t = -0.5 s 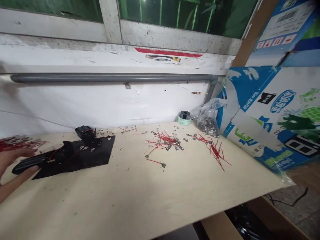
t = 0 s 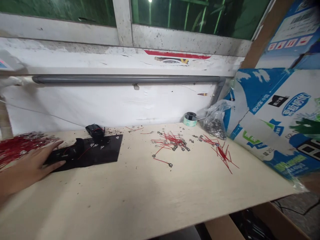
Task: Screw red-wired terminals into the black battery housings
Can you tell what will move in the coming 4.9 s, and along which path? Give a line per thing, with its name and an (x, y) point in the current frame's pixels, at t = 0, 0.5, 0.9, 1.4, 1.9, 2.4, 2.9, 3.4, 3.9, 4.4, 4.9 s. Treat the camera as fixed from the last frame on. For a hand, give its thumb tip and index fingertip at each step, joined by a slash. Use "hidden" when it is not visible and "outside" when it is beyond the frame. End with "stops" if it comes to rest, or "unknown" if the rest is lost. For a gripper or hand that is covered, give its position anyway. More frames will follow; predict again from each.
black battery housing: (99, 156) (132, 155) (161, 165) (145, 159) (145, 166) (144, 169) (145, 169) (146, 169) (145, 167) (146, 165) (150, 161)
green-handled screwdriver: hidden hidden (172, 156) (166, 151) (160, 146) (158, 151) (159, 149) (159, 149) (159, 148) (163, 152) (166, 157)

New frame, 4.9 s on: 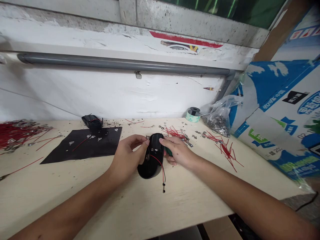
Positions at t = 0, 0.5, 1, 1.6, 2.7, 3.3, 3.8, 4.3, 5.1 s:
black battery housing: (152, 156) (153, 157) (155, 163) (156, 156) (162, 164) (163, 162) (162, 163) (161, 161) (162, 159)
left hand: (151, 141)/(149, 142) (142, 143)/(154, 134) (147, 149)/(157, 143) (153, 147)/(156, 149) (158, 155)/(158, 157) (155, 152)/(157, 156) (153, 157)/(157, 159) (153, 155)/(160, 158) (157, 151)/(157, 152)
right hand: (158, 139)/(162, 148) (158, 139)/(163, 148) (157, 143)/(163, 150) (161, 137)/(169, 148) (159, 143)/(164, 153) (160, 140)/(164, 150) (159, 142)/(168, 153) (160, 141)/(168, 150) (163, 137)/(172, 148)

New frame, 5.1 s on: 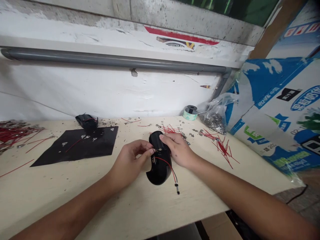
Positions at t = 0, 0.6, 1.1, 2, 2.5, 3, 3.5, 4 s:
left hand: (153, 150)/(153, 151) (151, 153)/(154, 156) (153, 153)/(156, 159) (149, 156)/(155, 159) (149, 152)/(153, 152) (151, 152)/(154, 157) (151, 154)/(153, 158) (149, 160)/(155, 163)

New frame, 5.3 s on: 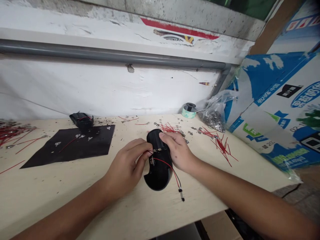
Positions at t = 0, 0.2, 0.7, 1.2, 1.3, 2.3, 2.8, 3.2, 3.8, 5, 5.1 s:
black battery housing: (158, 160) (158, 162) (152, 154) (150, 153) (150, 153) (150, 154) (151, 154) (151, 154) (150, 152) (152, 159) (152, 158)
green-handled screwdriver: hidden hidden hidden (167, 133) (166, 137) (159, 145) (158, 148) (159, 147) hidden (166, 141) (166, 142)
left hand: (148, 152)/(154, 155) (149, 154)/(156, 155) (145, 146)/(149, 147) (143, 145)/(147, 146) (144, 145)/(148, 147) (144, 145)/(148, 147) (145, 147)/(149, 149) (145, 147)/(149, 149) (144, 144)/(148, 146) (145, 153)/(153, 154) (145, 152)/(152, 154)
right hand: (160, 133)/(169, 146) (158, 134)/(169, 146) (157, 133)/(160, 145) (163, 137)/(158, 127) (160, 140)/(156, 127) (153, 146)/(147, 146) (154, 146)/(149, 152) (153, 146)/(150, 150) (153, 136)/(155, 143) (152, 141)/(160, 153) (152, 140)/(160, 152)

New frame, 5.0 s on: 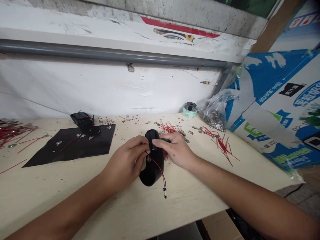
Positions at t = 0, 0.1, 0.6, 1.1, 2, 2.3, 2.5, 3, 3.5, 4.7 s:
black battery housing: (153, 158) (152, 158) (153, 147) (151, 150) (150, 152) (150, 150) (151, 149) (150, 153) (150, 154) (152, 152)
left hand: (145, 152)/(153, 154) (146, 151)/(153, 153) (150, 144)/(158, 143) (150, 147)/(156, 144) (149, 147)/(153, 141) (148, 144)/(147, 135) (147, 145)/(147, 141) (146, 146)/(150, 151) (148, 148)/(149, 149) (150, 145)/(155, 145)
right hand: (152, 140)/(160, 152) (152, 140)/(160, 151) (156, 132)/(155, 137) (150, 145)/(150, 142) (150, 146)/(151, 144) (153, 139)/(156, 144) (152, 138)/(158, 144) (152, 142)/(157, 145) (151, 143)/(155, 147) (151, 145)/(152, 142)

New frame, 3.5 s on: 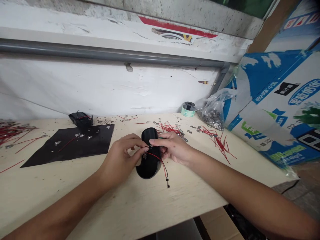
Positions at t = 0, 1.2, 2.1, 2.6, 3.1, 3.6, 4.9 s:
black battery housing: (149, 153) (151, 151) (157, 130) (158, 131) (152, 138) (147, 148) (150, 143)
left hand: (147, 147)/(148, 148) (149, 144)/(153, 144) (150, 151)/(143, 150) (136, 138)/(134, 142) (135, 137)/(139, 132) (141, 143)/(146, 146) (143, 149)/(153, 142)
right hand: (150, 142)/(154, 146) (150, 144)/(151, 142) (161, 124)/(165, 135) (164, 123)/(169, 133) (156, 130)/(163, 140) (152, 137)/(157, 146) (155, 133)/(157, 140)

